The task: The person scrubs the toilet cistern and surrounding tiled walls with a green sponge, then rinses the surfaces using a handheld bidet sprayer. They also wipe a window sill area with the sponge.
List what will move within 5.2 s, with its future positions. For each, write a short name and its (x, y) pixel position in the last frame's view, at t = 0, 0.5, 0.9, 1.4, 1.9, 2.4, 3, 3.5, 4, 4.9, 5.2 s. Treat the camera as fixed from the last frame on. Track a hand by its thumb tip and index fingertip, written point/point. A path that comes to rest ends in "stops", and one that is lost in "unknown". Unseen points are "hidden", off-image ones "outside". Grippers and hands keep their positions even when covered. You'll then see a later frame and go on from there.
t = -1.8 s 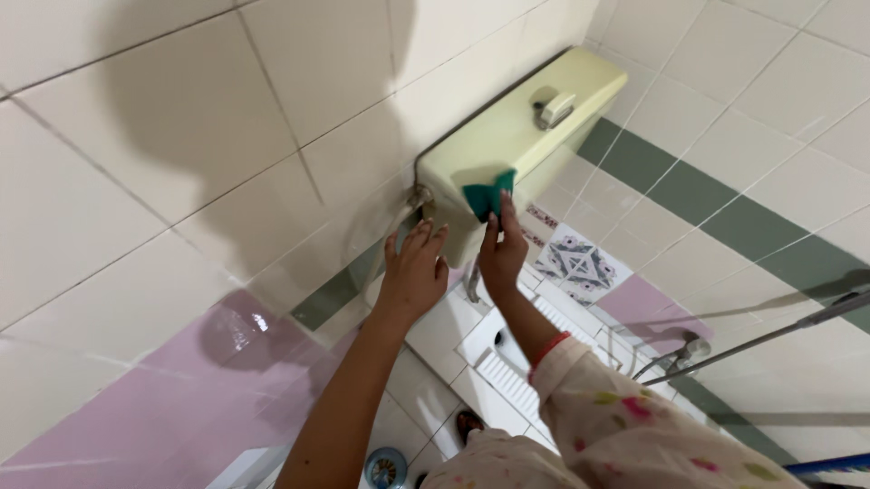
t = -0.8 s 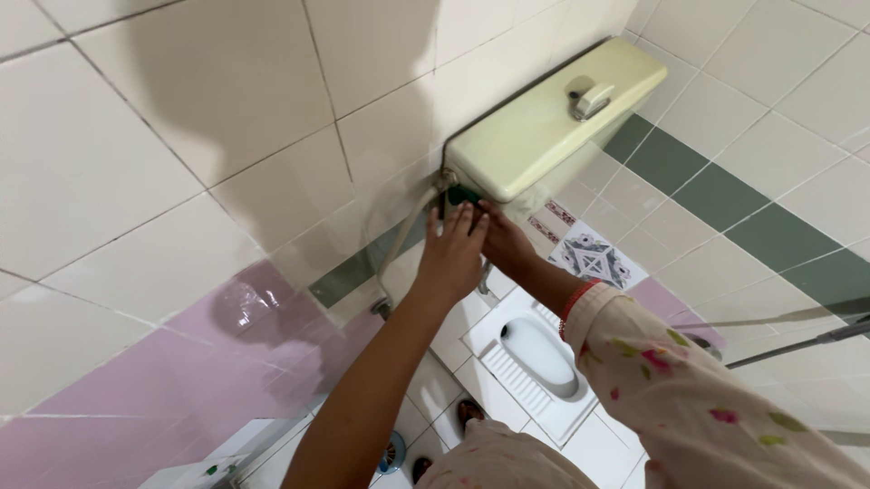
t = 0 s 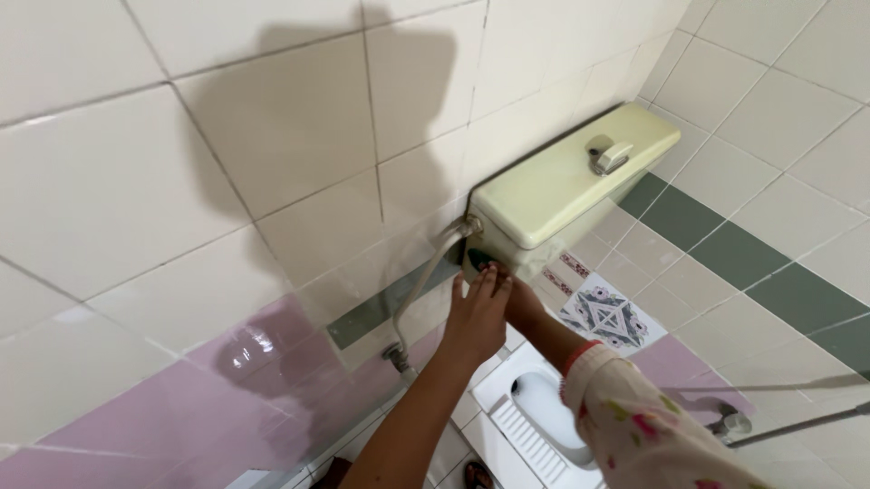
green scouring sponge: (480, 258) (550, 280) (532, 260) (543, 251) (555, 267) (615, 323) (807, 434) outside (834, 354) (807, 402) (764, 376)
left hand: (494, 312)/(504, 277) (492, 336)/(499, 305) (528, 313)/(538, 282) (530, 308)/(551, 274) (530, 328)/(544, 300) (574, 367)/(584, 342) (688, 462)/(708, 434) outside/(834, 488) outside outside (790, 428)/(734, 392)
right hand: (494, 301)/(481, 276) (554, 298)/(544, 292) (533, 276)/(538, 258) (533, 262)/(541, 250) (565, 273)/(566, 261) (629, 333)/(639, 323) (819, 447)/(816, 432) outside (837, 335)/(841, 340) (802, 395)/(821, 388) (753, 407)/(757, 382)

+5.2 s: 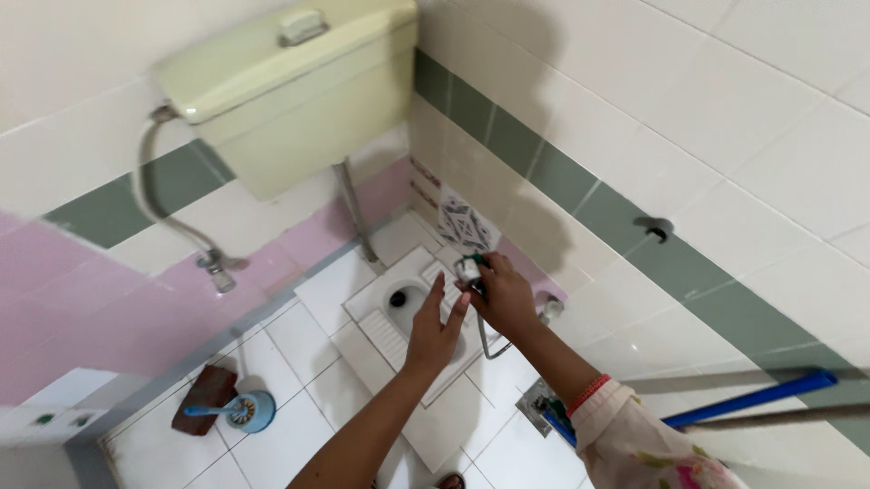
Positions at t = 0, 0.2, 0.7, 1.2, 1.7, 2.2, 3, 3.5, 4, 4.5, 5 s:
green scouring sponge: (477, 261) (400, 233) (280, 183) (243, 53) (259, 74) (235, 90) (224, 87) (235, 73) (208, 103) (310, 45) (328, 40)
chrome handheld bidet sprayer: (469, 274) (373, 253) (216, 185) (189, 190) (195, 191) (173, 207) (180, 191) (205, 165) (209, 166) (224, 139) (240, 118)
left hand: (466, 300)/(444, 275) (401, 264)/(399, 254) (293, 210)/(306, 212) (280, 220)/(290, 230) (270, 215)/(284, 235) (228, 224)/(247, 238) (241, 218)/(261, 231) (270, 198)/(286, 212) (254, 195)/(276, 207) (286, 182)/(301, 196) (301, 167)/(308, 159)
right hand: (462, 288)/(473, 267) (404, 267)/(399, 243) (289, 223)/(292, 205) (253, 77)/(248, 68) (262, 107)/(240, 89) (248, 117)/(225, 98) (219, 124)/(209, 100) (216, 118)/(214, 82) (210, 134)/(186, 121) (321, 63)/(300, 50) (341, 49)/(326, 45)

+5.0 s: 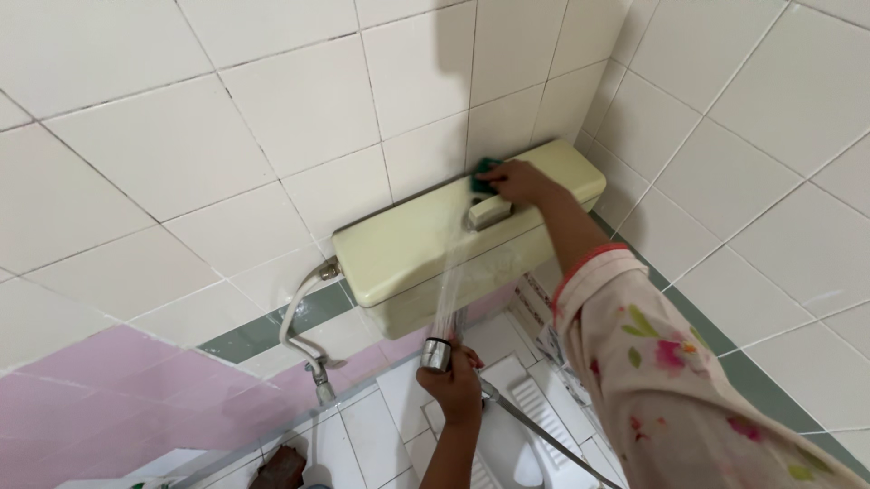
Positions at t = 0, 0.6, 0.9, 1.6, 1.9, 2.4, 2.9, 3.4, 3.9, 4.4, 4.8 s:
green scouring sponge: (484, 174) (539, 163) (522, 166) (535, 173) (564, 170) (550, 174) (550, 174) (533, 191) (495, 235) (443, 241) (498, 256)
chrome handheld bidet sprayer: (440, 357) (472, 325) (480, 313) (544, 262) (540, 260) (508, 282) (480, 301) (471, 287) (493, 303) (515, 318) (459, 348)
left hand: (456, 342)/(464, 332) (489, 309)/(496, 324) (498, 295)/(505, 313) (559, 253)/(556, 247) (556, 257)/(548, 248) (523, 271)/(522, 273) (497, 297)/(495, 297) (488, 283)/(490, 299) (527, 309)/(525, 316) (526, 328)/(525, 333) (469, 351)/(471, 354)
right hand: (496, 185)/(479, 178) (524, 180)/(517, 161) (525, 184)/(512, 163) (512, 199)/(517, 170) (520, 201)/(524, 174) (520, 200)/(529, 172) (523, 194)/(534, 168) (521, 215)/(522, 183) (469, 266)/(483, 255) (426, 264)/(439, 243) (482, 271)/(501, 262)

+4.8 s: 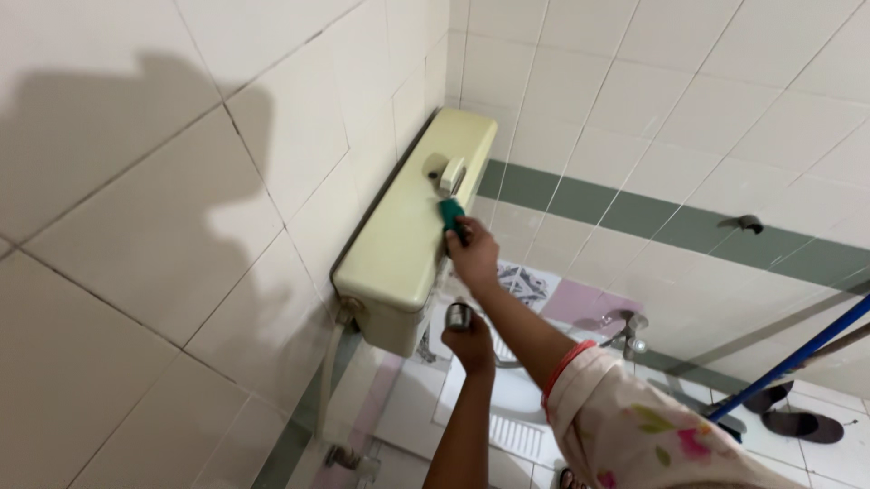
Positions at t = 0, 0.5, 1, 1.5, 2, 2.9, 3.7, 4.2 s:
green scouring sponge: (453, 217) (446, 235) (398, 300) (425, 297) (431, 270) (451, 220) (477, 181) (480, 193)
chrome handheld bidet sprayer: (459, 318) (454, 368) (436, 386) (442, 391) (463, 348) (453, 312) (461, 291) (469, 268)
left hand: (470, 312)/(471, 316) (466, 350)/(468, 353) (446, 371)/(438, 360) (452, 373)/(454, 372) (473, 333)/(472, 334) (466, 296)/(468, 302) (474, 280)/(476, 283) (482, 253)/(485, 265)
right hand: (450, 235)/(456, 221) (455, 265)/(446, 241) (428, 331)/(408, 323) (446, 296)/(434, 286) (439, 274)/(437, 273) (444, 239)/(450, 223) (471, 178)/(474, 181) (481, 182)/(464, 187)

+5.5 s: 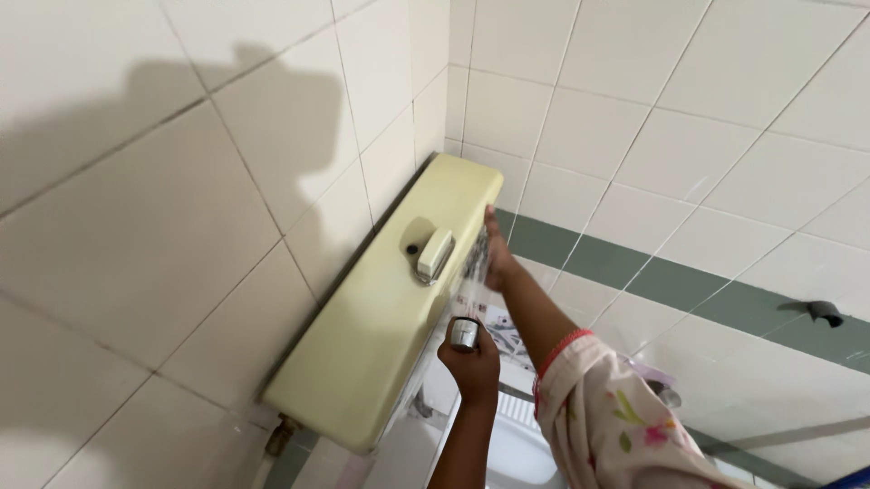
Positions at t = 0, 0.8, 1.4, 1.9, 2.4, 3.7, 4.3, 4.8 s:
green scouring sponge: hidden (402, 254) (382, 302) (342, 355) (331, 405) (342, 308) (371, 279) (408, 207)
chrome handheld bidet sprayer: (464, 334) (420, 349) (426, 374) (407, 453) (408, 473) (446, 424) (487, 431) (473, 455)
left hand: (478, 324)/(480, 328) (432, 333)/(436, 332) (436, 359)/(439, 358) (418, 431)/(425, 430) (412, 443)/(436, 459) (464, 422)/(444, 429) (505, 424)/(495, 418) (502, 444)/(485, 444)
right hand: (492, 208)/(460, 223) (415, 297)/(400, 270) (434, 337)/(386, 314) (372, 402)/(352, 374) (370, 418)/(351, 419) (359, 368)/(348, 305) (393, 302)/(370, 287) (424, 210)/(416, 206)

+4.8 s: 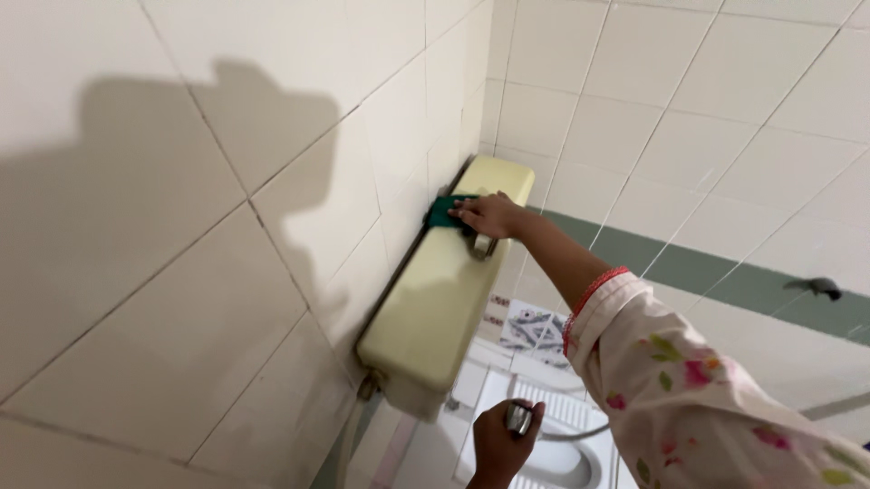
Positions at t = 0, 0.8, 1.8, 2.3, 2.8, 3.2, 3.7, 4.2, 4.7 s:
green scouring sponge: (447, 212) (506, 165) (484, 284) (457, 315) (429, 354) (410, 325) (380, 351) (418, 385) (515, 337)
chrome handheld bidet sprayer: (518, 418) (515, 409) (489, 442) (459, 461) outside (456, 485) (458, 465) (452, 466) (506, 433)
left hand: (544, 407)/(528, 410) (530, 393)/(514, 386) (503, 418)/(489, 413) (467, 435)/(473, 444) (459, 463)/(469, 477) (464, 458)/(472, 470) (468, 438)/(475, 460) (462, 437)/(466, 450) (517, 409)/(515, 416)
right hand: (462, 213)/(452, 212) (513, 168)/(519, 166) (504, 269)/(495, 270) (454, 322)/(467, 311) (422, 367)/(436, 341) (411, 350)/(400, 338) (412, 384)/(389, 372) (448, 400)/(445, 396) (525, 338)/(524, 325)

